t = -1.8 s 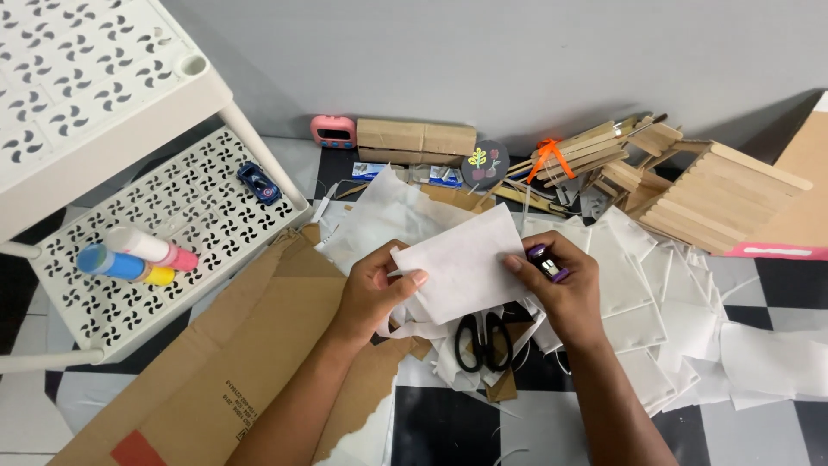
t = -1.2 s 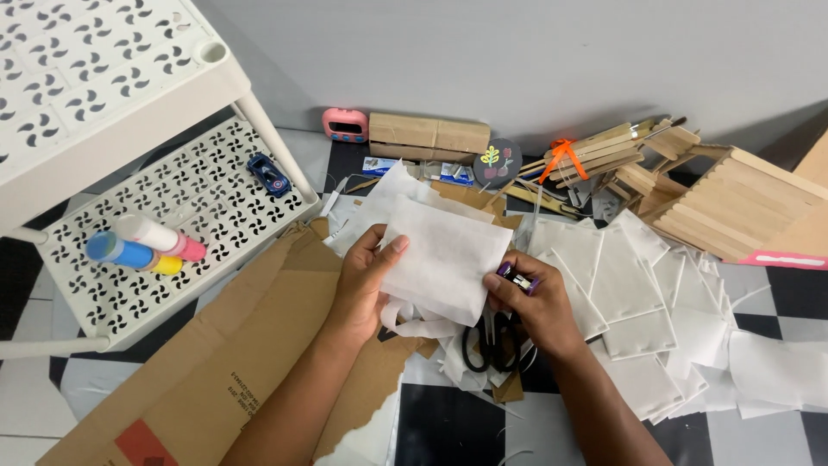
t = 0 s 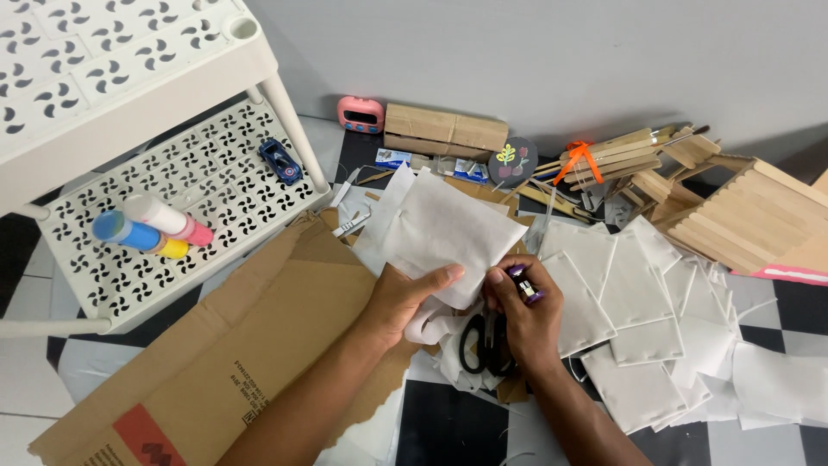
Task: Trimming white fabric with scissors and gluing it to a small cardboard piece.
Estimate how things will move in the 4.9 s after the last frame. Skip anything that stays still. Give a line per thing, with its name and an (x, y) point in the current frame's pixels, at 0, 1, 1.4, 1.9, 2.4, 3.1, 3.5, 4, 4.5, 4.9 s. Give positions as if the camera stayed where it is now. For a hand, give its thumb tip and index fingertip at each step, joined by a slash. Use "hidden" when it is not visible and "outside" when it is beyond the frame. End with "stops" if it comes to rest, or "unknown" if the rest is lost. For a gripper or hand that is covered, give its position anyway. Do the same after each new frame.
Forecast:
small purple stapler: (525, 285) (521, 286) (519, 282) (514, 281) (521, 277) (514, 278) (514, 281) (504, 277) (484, 274) (490, 277)
left hand: (462, 279)/(452, 261) (470, 277)/(460, 248) (477, 285)/(465, 250) (471, 284)/(466, 255) (468, 279)/(460, 267) (465, 277)/(457, 273) (469, 278)/(461, 279) (463, 276)/(460, 265) stops
right hand: (488, 268)/(490, 272) (478, 273)/(491, 273) (480, 267)/(490, 278) (480, 269)/(488, 280) (486, 262)/(490, 276) (480, 260)/(482, 274) (483, 263)/(482, 272) (473, 271)/(491, 252) (480, 284)/(487, 261) (484, 286)/(491, 267)

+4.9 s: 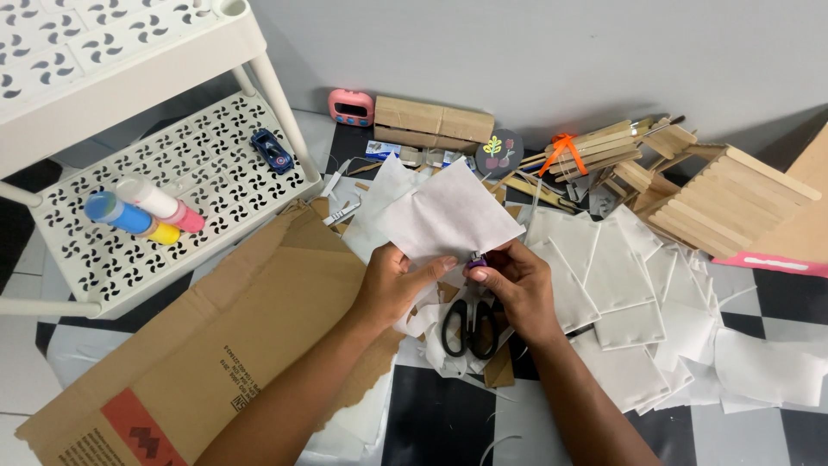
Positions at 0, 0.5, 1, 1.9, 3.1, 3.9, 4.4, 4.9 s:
white fabric-covered cardboard square: (450, 215) (449, 217) (455, 219) (461, 224) (442, 224) (449, 235) stops
small purple stapler: (476, 263) (477, 264) (478, 260) (536, 253) (507, 265) (499, 268) (503, 268) (538, 254)
left hand: (450, 271)/(444, 253) (450, 271)/(443, 251) (446, 270)/(436, 254) (424, 240)/(425, 232) (462, 269)/(447, 249) (466, 280)/(454, 255) (468, 276)/(449, 250) (463, 276)/(445, 246)
right hand: (471, 271)/(477, 254) (467, 270)/(475, 253) (469, 263)/(479, 257) (499, 245)/(515, 246) (475, 253)/(487, 256) (464, 261)/(475, 266) (468, 259)/(483, 276) (506, 243)/(526, 220)

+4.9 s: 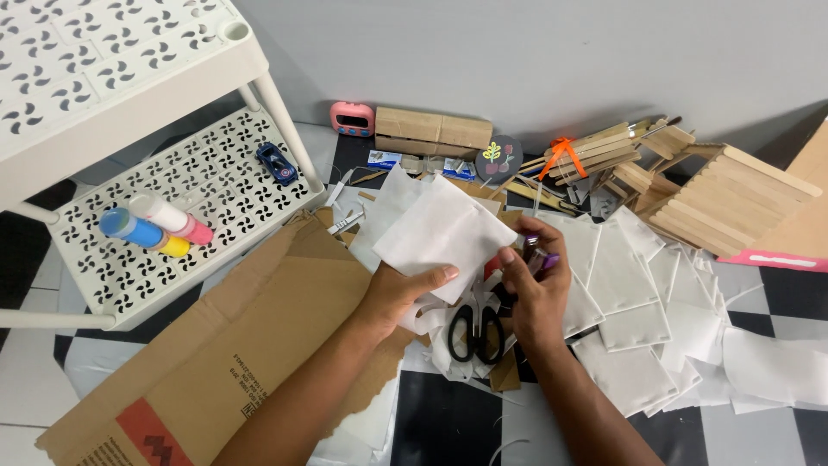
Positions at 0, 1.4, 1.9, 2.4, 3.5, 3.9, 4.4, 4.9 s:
white fabric-covered cardboard square: (444, 238) (466, 248) (481, 346) (483, 335) (476, 315) (490, 264) (468, 271) (475, 264)
small purple stapler: (538, 255) (562, 252) (517, 284) (517, 281) (483, 307) (482, 308) (537, 310) (543, 285)
left hand: (464, 278)/(447, 249) (448, 274)/(432, 217) (465, 304)/(469, 306) (465, 300)/(466, 289) (460, 278)/(467, 277) (453, 264)/(460, 257) (478, 287)/(481, 258) (490, 270)/(497, 262)
right hand: (505, 245)/(525, 222) (524, 236)/(538, 221) (478, 306)/(485, 271) (483, 289)/(484, 283) (470, 275)/(473, 285) (463, 276)/(467, 256) (497, 288)/(503, 276) (504, 278)/(505, 249)

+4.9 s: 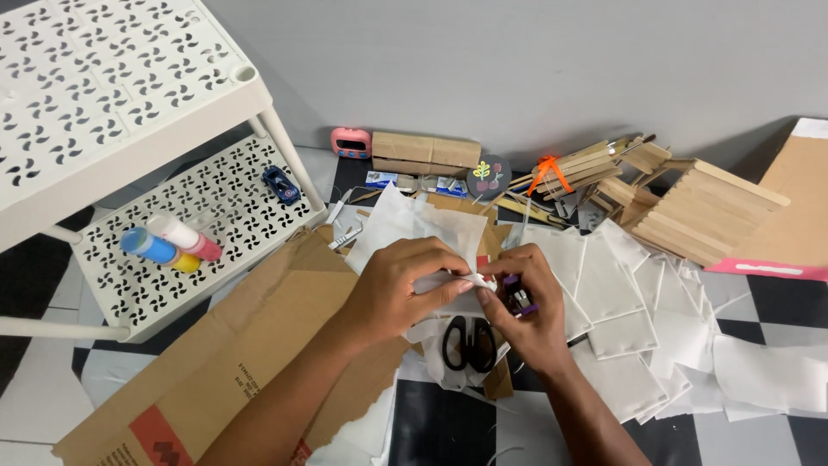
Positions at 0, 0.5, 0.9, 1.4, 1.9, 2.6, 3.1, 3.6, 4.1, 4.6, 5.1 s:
small purple stapler: (517, 296) (499, 284) (497, 293) (492, 295) (485, 295) (484, 296) (482, 297) (479, 301) (476, 304) (478, 298) (492, 275)
left hand: (465, 283)/(470, 275) (455, 266)/(458, 268) (458, 278)/(461, 277) (457, 280)/(457, 280) (457, 275)/(454, 278) (459, 273)/(451, 275) (457, 278)/(456, 275) (458, 278)/(458, 277) (460, 280)/(460, 279) (458, 281)/(459, 279) (450, 264)/(448, 264)
right hand: (481, 291)/(482, 264) (467, 301)/(477, 256) (469, 292)/(477, 278) (464, 303)/(476, 280) (470, 311)/(474, 274) (465, 312)/(477, 277) (466, 313)/(476, 280) (466, 316)/(473, 283) (467, 318)/(475, 286) (466, 308)/(476, 285) (473, 294)/(485, 261)

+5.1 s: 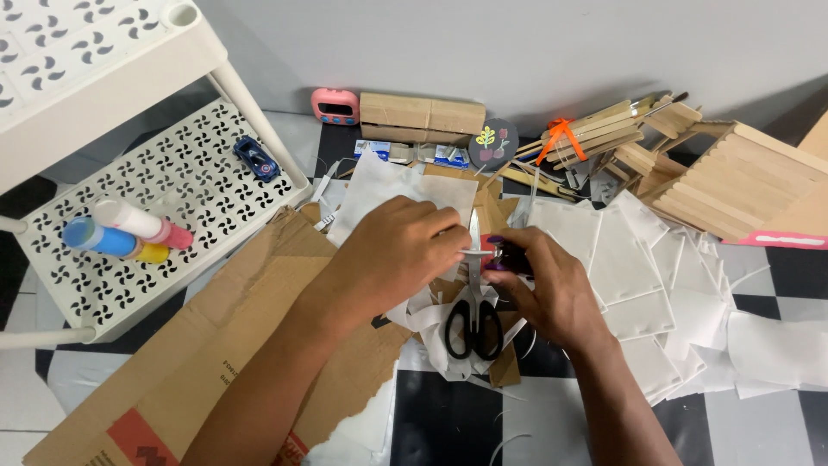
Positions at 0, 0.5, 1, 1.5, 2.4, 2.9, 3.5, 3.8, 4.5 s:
white fabric-covered cardboard square: (448, 252) (447, 246) (470, 203) (483, 209) (454, 212) (473, 215) (470, 282) (469, 277) (464, 313)
small purple stapler: (506, 255) (532, 260) (556, 246) (578, 255) (552, 260) (554, 253) (550, 275) (547, 274) (549, 299)
left hand: (459, 244)/(457, 243) (450, 218)/(456, 196) (444, 207)/(431, 158) (471, 222)/(452, 149) (500, 253)/(489, 262) (519, 277)/(505, 248) (496, 284)/(490, 273) (493, 289)/(490, 277) (489, 287)/(503, 267)
right hand: (484, 277)/(498, 239) (499, 265)/(509, 250) (519, 249)/(534, 230) (536, 242)/(565, 231) (519, 251)/(519, 250) (519, 249)/(527, 247) (512, 283)/(522, 274) (511, 286)/(515, 272) (513, 295)/(519, 278)

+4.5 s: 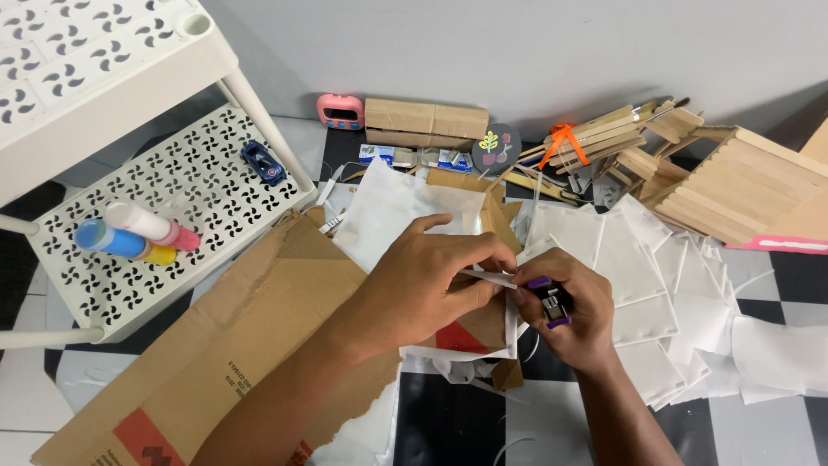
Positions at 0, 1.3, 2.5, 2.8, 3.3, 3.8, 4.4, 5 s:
white fabric-covered cardboard square: (466, 315) (477, 294) (470, 282) (469, 282) (465, 231) (465, 217) (520, 175) (496, 179)
small purple stapler: (550, 302) (557, 278) (551, 295) (551, 297) (558, 281) (542, 270) (563, 263) (544, 266)
left hand: (490, 289)/(504, 269) (492, 277)/(508, 271) (502, 285)/(502, 274) (500, 284)/(503, 275) (507, 264)/(511, 280) (503, 277)/(498, 282) (507, 245)/(493, 250) (499, 255)/(488, 251)
right hand: (514, 298)/(520, 280) (506, 275)/(520, 259) (509, 286)/(516, 276) (510, 285)/(519, 278) (523, 284)/(523, 284) (512, 280)/(517, 286) (529, 257)/(532, 262) (504, 267)/(516, 259)

